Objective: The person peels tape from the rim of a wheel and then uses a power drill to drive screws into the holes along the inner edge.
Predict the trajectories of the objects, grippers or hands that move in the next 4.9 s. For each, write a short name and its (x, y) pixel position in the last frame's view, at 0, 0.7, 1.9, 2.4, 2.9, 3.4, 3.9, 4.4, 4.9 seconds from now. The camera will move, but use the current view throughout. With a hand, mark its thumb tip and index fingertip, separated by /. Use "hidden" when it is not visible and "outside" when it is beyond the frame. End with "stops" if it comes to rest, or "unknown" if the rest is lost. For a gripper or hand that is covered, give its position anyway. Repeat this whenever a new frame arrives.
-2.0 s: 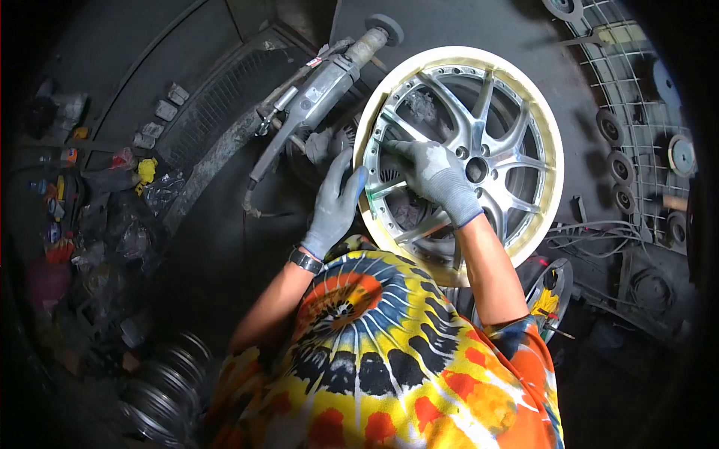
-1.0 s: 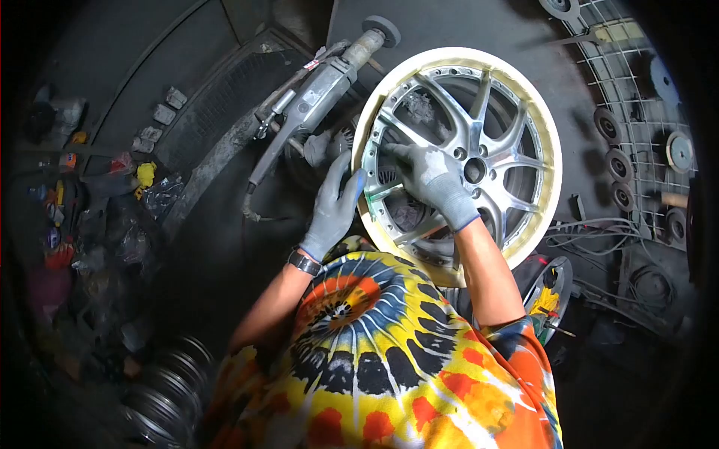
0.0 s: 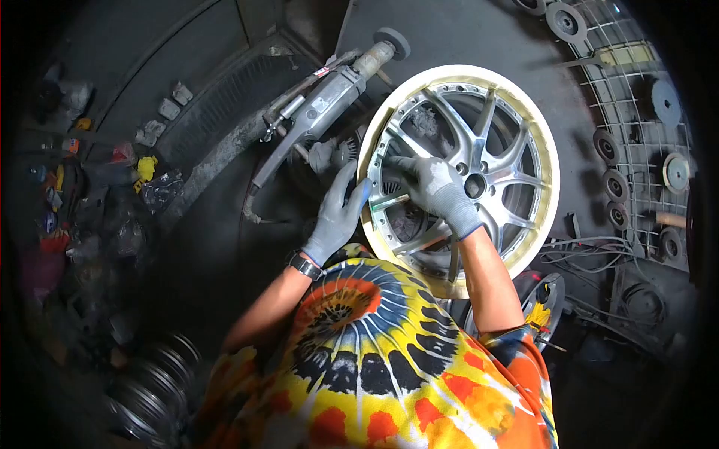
right hand: (402, 172)/(392, 153) (404, 177)/(393, 162) (398, 174)/(389, 163) (401, 180)/(390, 169) (398, 177)/(389, 163) (402, 176)/(393, 162) (401, 194)/(402, 162) (384, 186)/(384, 169) (384, 184)/(384, 166)

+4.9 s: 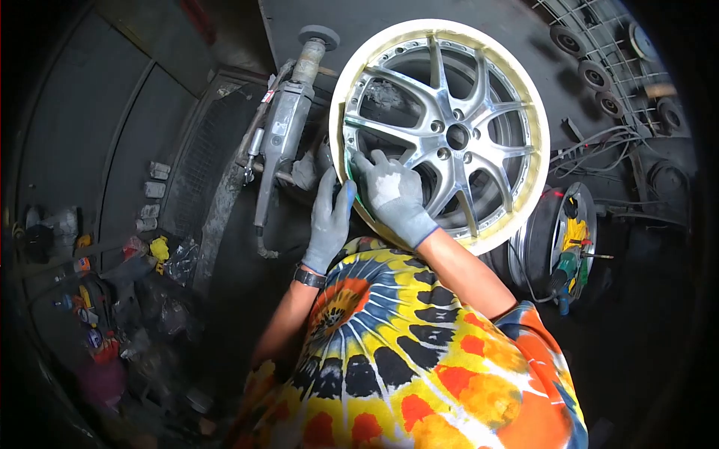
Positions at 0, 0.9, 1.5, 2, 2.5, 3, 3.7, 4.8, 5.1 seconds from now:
silver alloy wheel with taped rim: (442, 137) (444, 138) (445, 138) (443, 139) (444, 138) (452, 140) (458, 138) (449, 133) (445, 124)
left hand: (351, 184)/(342, 166) (349, 186)/(345, 170) (348, 181)/(342, 164) (350, 184)/(340, 165) (350, 186)/(342, 170) (337, 190)/(350, 190) (360, 218)/(370, 213) (337, 76)/(336, 93) (335, 87)/(332, 95)
right hand: (368, 176)/(360, 158) (367, 177)/(361, 159) (367, 178)/(366, 165) (371, 177)/(366, 166) (438, 171)/(436, 150) (548, 157)/(550, 152) (536, 102)/(535, 110) (531, 202)/(516, 212) (542, 207)/(542, 213)

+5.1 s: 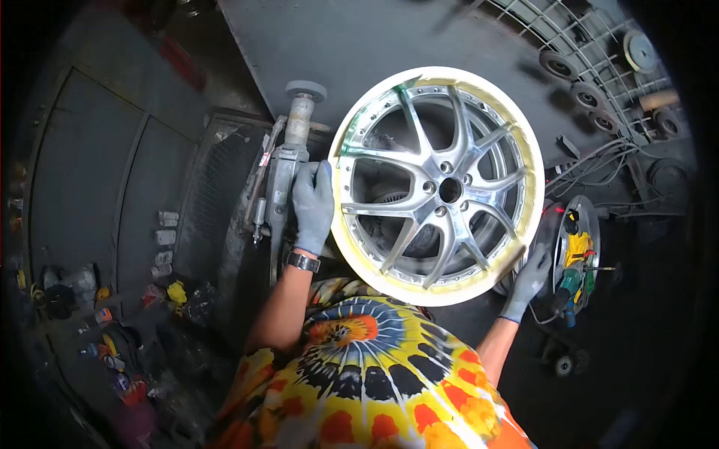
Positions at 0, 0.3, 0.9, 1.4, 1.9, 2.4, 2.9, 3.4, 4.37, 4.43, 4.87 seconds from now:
silver alloy wheel with taped rim: (437, 186) (430, 186) (427, 170) (421, 157) (419, 156) (418, 157) (423, 163) (455, 188) (381, 165) (395, 170) (413, 178)
blue cordless drill: (571, 313) (571, 313) (571, 313) (571, 313) (571, 313) (571, 313) (571, 313) (571, 313) (571, 313) (571, 313) (576, 297)
left hand: (327, 162)/(325, 167) (332, 184)/(327, 179) (346, 160)/(333, 149) (344, 158)/(333, 152) (344, 160)/(333, 153) (343, 158)/(334, 153) (344, 158)/(334, 152) (350, 144)/(341, 137) (289, 251)/(270, 245) (317, 253)/(293, 245) (355, 242)/(333, 238)
right hand: (538, 242)/(540, 244) (453, 167)/(457, 153) (378, 142)/(371, 135) (377, 141)/(364, 140) (375, 140)/(367, 138) (377, 145)/(368, 137) (393, 136)/(384, 122) (538, 261)/(540, 252) (582, 265)/(584, 261) (582, 266)/(584, 262) (563, 308)/(576, 293)

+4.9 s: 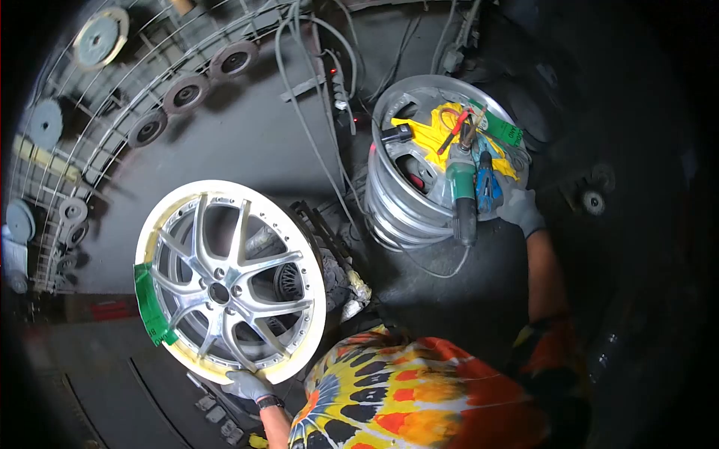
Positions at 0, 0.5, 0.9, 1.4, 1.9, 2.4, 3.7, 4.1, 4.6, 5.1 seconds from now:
silver alloy wheel with taped rim: (230, 285) (235, 274) (231, 272) (229, 277) (195, 304) (182, 310) stops
blue cordless drill: (488, 185) (488, 192) (494, 189) (552, 221) (188, 365) (141, 359) (132, 342) stops
left hand: (225, 368)/(223, 371) (243, 356)/(242, 368) (241, 354)/(240, 369) (241, 359)/(232, 373) (169, 351)/(167, 352) (173, 346)/(173, 347) stops
right hand: (496, 204)/(496, 170) (489, 203)/(490, 158) (507, 198)/(496, 157) (545, 209)/(548, 178) (285, 349)/(279, 288) (180, 354)/(170, 333) (164, 333)/(168, 328) (164, 334)/(169, 330) (171, 342)/(173, 337) (169, 338)/(171, 331)

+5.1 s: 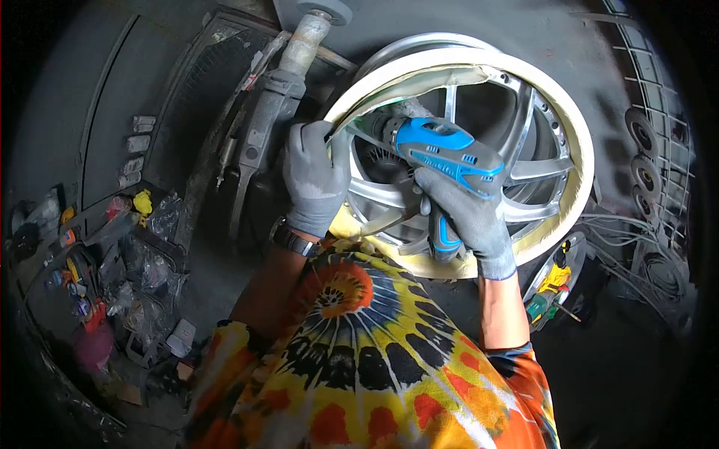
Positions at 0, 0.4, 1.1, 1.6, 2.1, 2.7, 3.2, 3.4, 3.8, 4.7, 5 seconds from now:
blue cordless drill: (444, 155) (433, 166) (419, 177) (420, 170) (433, 164) (424, 165) (443, 134) (448, 122) (450, 112) stops
right hand: (421, 179)/(419, 164) (411, 182)/(408, 169) (388, 197)/(414, 147) (390, 192)/(413, 147) (405, 178)/(406, 155) (391, 186)/(416, 133) (425, 153)/(419, 138) (434, 141)/(427, 131) (442, 128)/(434, 119) stops

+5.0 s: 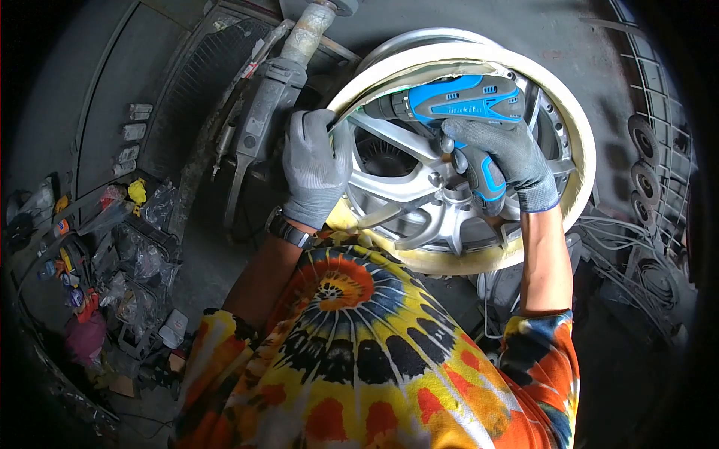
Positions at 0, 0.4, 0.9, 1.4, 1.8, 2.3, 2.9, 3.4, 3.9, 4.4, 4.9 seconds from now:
blue cordless drill: (461, 108) (460, 108) (458, 111) (460, 127) (461, 126) (480, 131) (482, 175) (495, 181) (489, 175) (497, 178) (526, 218)
left hand: (344, 120)/(329, 115) (345, 123)/(332, 113) (345, 122)/(331, 112) (347, 120)/(329, 114) (345, 121)/(330, 113) (473, 208)/(484, 148) (480, 157)/(465, 125) (470, 131)/(449, 126) (470, 129)/(452, 113) (472, 129)/(452, 115) (504, 174)/(480, 165)
right hand: (450, 125)/(442, 114) (451, 126)/(443, 115) (447, 128)/(440, 116) (441, 149)/(435, 133) (444, 145)/(437, 130) (448, 159)/(447, 142) (450, 203)/(455, 168) (477, 208)/(482, 176) (458, 210)/(466, 169) (459, 209)/(470, 167) (469, 205)/(486, 161)

